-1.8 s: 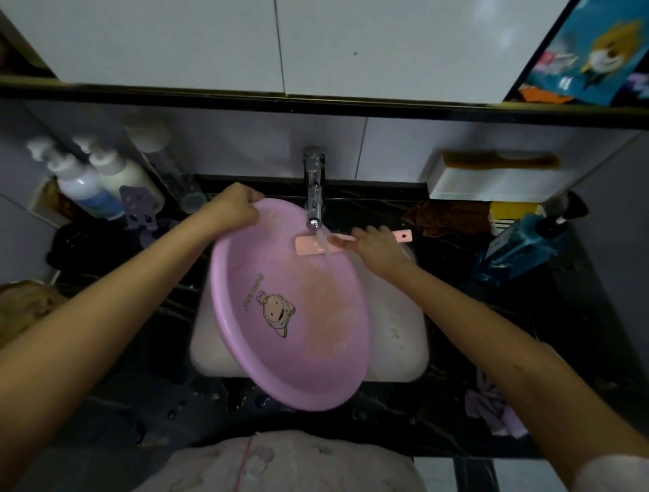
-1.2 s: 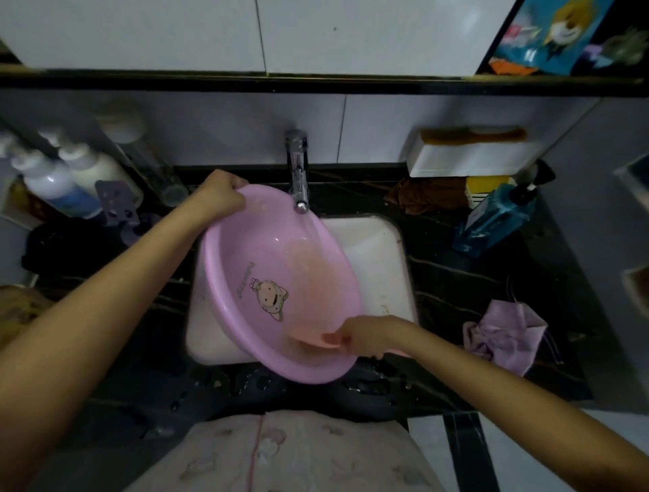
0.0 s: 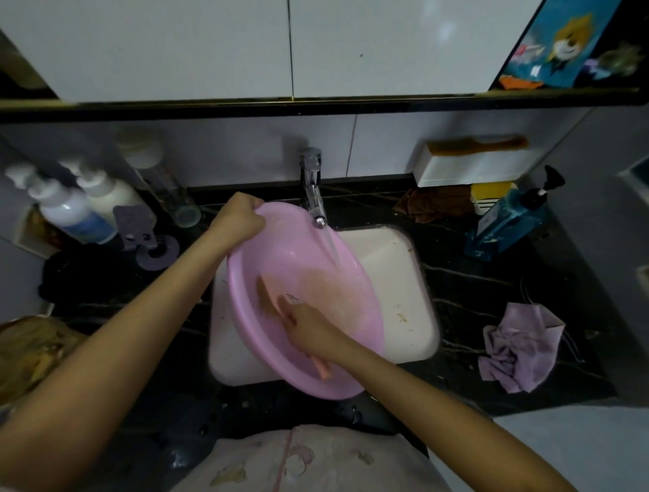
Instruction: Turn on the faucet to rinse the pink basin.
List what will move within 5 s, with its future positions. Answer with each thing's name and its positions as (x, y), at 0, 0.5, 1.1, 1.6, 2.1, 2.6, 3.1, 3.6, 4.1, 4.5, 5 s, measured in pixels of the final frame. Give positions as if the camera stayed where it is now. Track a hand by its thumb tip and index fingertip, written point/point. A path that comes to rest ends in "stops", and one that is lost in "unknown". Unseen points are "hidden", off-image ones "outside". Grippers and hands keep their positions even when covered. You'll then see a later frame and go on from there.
pink plastic basin with cartoon print: (304, 299) (300, 300) (297, 301) (292, 299) (295, 302) (344, 313) (383, 281) (388, 252) (372, 282) (371, 290) (376, 291)
peach-pink scrub brush: (287, 314) (352, 322) (276, 283) (390, 321) (401, 322) (456, 265) (449, 196) (421, 216) (469, 221) (453, 237) (452, 240)
left hand: (251, 221)/(269, 215) (245, 227)/(266, 215) (243, 234)/(261, 219) (243, 239)/(267, 223) (243, 244)/(251, 221) (280, 285)/(280, 289) (308, 286)/(313, 295) (350, 282)/(338, 254) (348, 287)/(346, 256) (351, 299)/(357, 275) (334, 282)/(348, 255)
right hand: (288, 316)/(283, 303) (367, 329)/(354, 318) (277, 295)/(277, 270) (393, 336)/(395, 340) (381, 331)/(388, 335) (434, 283)/(431, 278) (425, 230)/(416, 215) (427, 250)/(426, 189) (429, 247)/(426, 234) (432, 267)/(431, 243) (433, 270)/(439, 240)

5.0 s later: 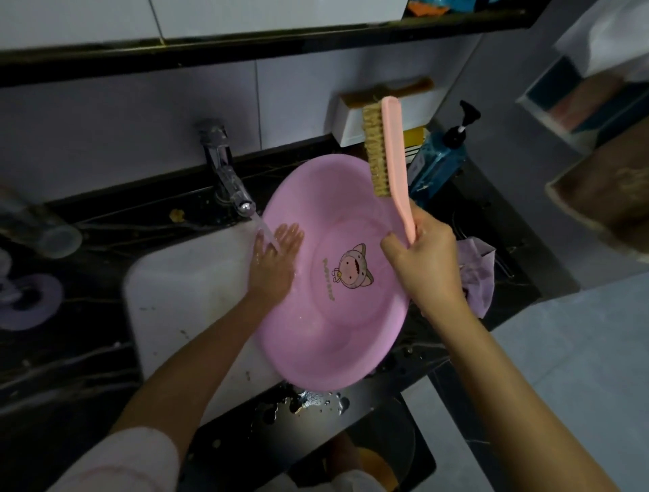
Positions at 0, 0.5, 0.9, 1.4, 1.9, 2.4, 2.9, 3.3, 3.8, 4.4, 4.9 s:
pink plastic basin with cartoon print: (334, 272) (331, 275) (329, 242) (327, 239) (325, 240) (322, 239) (330, 240) (333, 241) (324, 237) stops
peach-pink scrub brush: (400, 196) (384, 193) (399, 171) (384, 186) (377, 190) (377, 194) (397, 210) (397, 189) (385, 195) (382, 204) (383, 206)
left hand: (280, 271)/(287, 238) (283, 316)/(241, 293) (254, 253)/(224, 232) (317, 289)/(297, 261) (315, 298)/(308, 277) (301, 293)/(295, 271) (277, 299)/(257, 283) (252, 254)/(241, 229) (336, 297)/(321, 274) (348, 330)/(345, 291) (319, 294)/(302, 275)
right hand: (389, 233)/(386, 199) (384, 203)/(395, 200) (392, 181)/(410, 206) (388, 202)/(398, 199) (384, 209)/(397, 204) (383, 213)/(396, 205) (400, 225)/(409, 225) (390, 199)/(406, 193) (392, 209)/(404, 200) (392, 216)/(405, 205) (392, 217)/(405, 208)

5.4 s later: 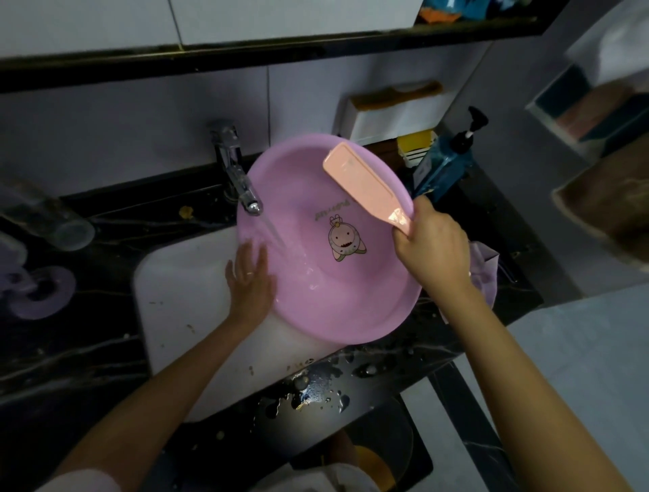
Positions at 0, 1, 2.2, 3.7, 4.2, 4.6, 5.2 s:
pink plastic basin with cartoon print: (330, 238) (329, 239) (334, 268) (253, 292) (250, 287) (249, 291) (244, 288)
peach-pink scrub brush: (388, 208) (398, 214) (419, 212) (283, 238) (305, 268) (289, 363) (338, 296)
left hand: (271, 275)/(263, 246) (326, 292)/(302, 265) (256, 281)/(241, 274) (150, 255)/(151, 220) (148, 255)/(156, 220) (143, 266)/(151, 227) (141, 258)/(129, 205)
right hand: (398, 218)/(411, 209) (401, 227)/(410, 220) (417, 229)/(420, 233) (292, 245)/(281, 238) (307, 278)/(296, 266) (281, 366)/(269, 374) (340, 293)/(334, 297)

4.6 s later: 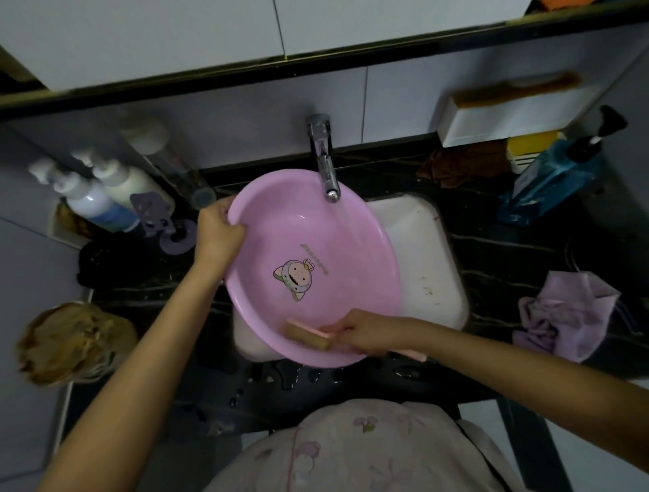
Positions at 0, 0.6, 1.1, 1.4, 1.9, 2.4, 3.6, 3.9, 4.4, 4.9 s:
pink plastic basin with cartoon print: (312, 268) (310, 265) (313, 266) (312, 269) (294, 266) stops
peach-pink scrub brush: (334, 339) (397, 293) (372, 250) (374, 283) (337, 205) (346, 295) (354, 251) (354, 249) (351, 240) (337, 223)
left hand: (237, 229)/(248, 200) (238, 223)/(237, 181) (241, 222)/(241, 179) (242, 222)/(248, 181) (248, 183)/(274, 161) (224, 232)/(215, 179) (222, 228)/(225, 175) stops
right hand: (326, 339)/(315, 343) (399, 291)/(394, 294) (362, 247)/(372, 246) (396, 280)/(369, 284) (364, 225)/(354, 209) (355, 303)/(347, 295) (349, 257)/(349, 258) (343, 249)/(348, 245) (351, 244)/(345, 233) (339, 229)/(341, 230)

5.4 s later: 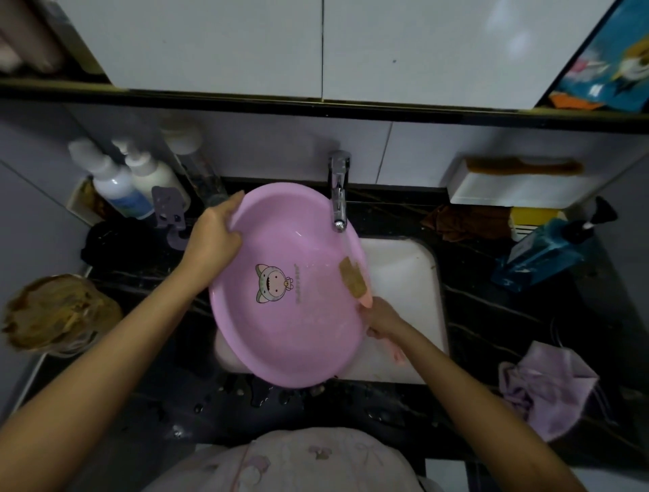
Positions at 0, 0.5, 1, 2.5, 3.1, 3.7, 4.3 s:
pink plastic basin with cartoon print: (291, 285) (327, 310) (384, 291) (374, 308) stops
peach-pink scrub brush: (365, 299) (430, 283) (485, 207) (491, 286) (473, 273) (465, 270) (469, 277)
left hand: (229, 233)/(237, 191) (243, 277)/(255, 256) (315, 292)/(322, 297) (351, 296)/(361, 269) (351, 304)/(360, 276) (347, 359)/(356, 332) (340, 344)/(355, 327)
right hand: (356, 306)/(357, 311) (415, 301)/(416, 298) (447, 223)/(445, 218) (458, 292)/(456, 283) (452, 291)/(471, 260) (445, 292)/(463, 259) (456, 291)/(470, 267)

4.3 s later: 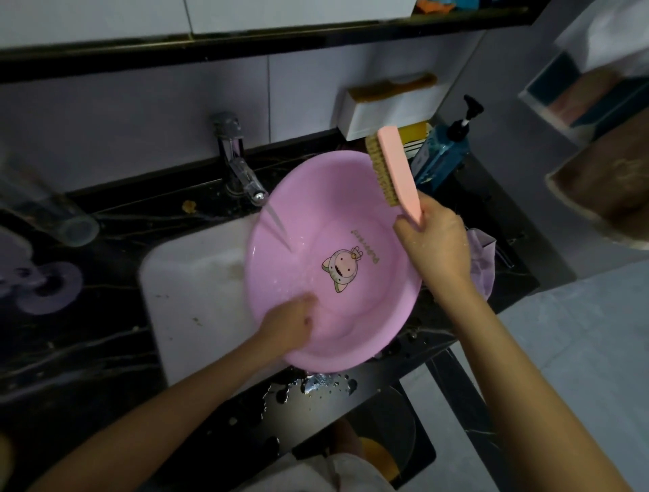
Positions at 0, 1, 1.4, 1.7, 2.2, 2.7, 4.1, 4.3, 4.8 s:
pink plastic basin with cartoon print: (334, 261) (338, 256) (344, 259) (348, 253) (350, 253) (344, 262) (208, 299) (229, 296) (313, 272)
peach-pink scrub brush: (408, 197) (424, 220) (413, 195) (407, 181) (411, 191) (423, 209) (291, 244) (311, 237) (401, 204)
left hand: (307, 315)/(312, 293) (266, 290)/(249, 293) (285, 281)/(279, 244) (308, 272)/(306, 240) (307, 295)/(305, 268) (278, 293)/(250, 278) (122, 321)/(111, 311) (126, 312)/(122, 305) (216, 289)/(213, 292)
right hand: (404, 214)/(404, 188) (411, 227)/(426, 193) (412, 211)/(417, 165) (411, 199)/(410, 152) (410, 203)/(421, 161) (418, 215)/(426, 184) (273, 243)/(275, 262) (293, 234)/(296, 252) (382, 201)/(382, 215)

